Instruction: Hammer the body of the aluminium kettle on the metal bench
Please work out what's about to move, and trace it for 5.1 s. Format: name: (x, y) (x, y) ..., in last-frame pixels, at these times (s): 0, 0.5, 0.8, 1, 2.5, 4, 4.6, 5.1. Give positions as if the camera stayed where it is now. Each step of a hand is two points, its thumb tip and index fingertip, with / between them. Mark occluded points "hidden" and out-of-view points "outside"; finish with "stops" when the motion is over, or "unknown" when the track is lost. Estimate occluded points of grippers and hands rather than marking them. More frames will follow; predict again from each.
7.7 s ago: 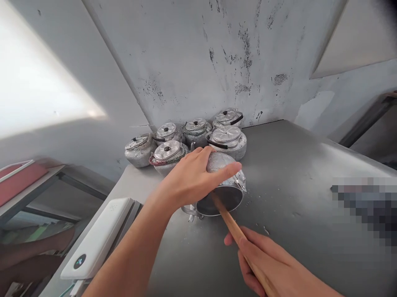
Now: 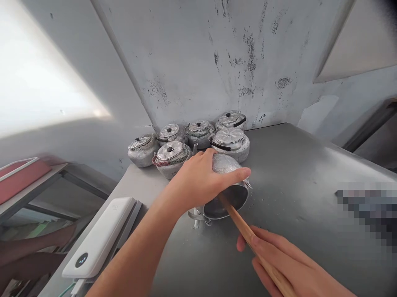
left hand: (250, 169)/(221, 165) (250, 170)/(221, 164) (249, 169)/(222, 166) (250, 170)/(222, 168) (248, 168)/(220, 165) (252, 172)/(223, 162) (252, 171)/(222, 162) (255, 178)/(224, 163)

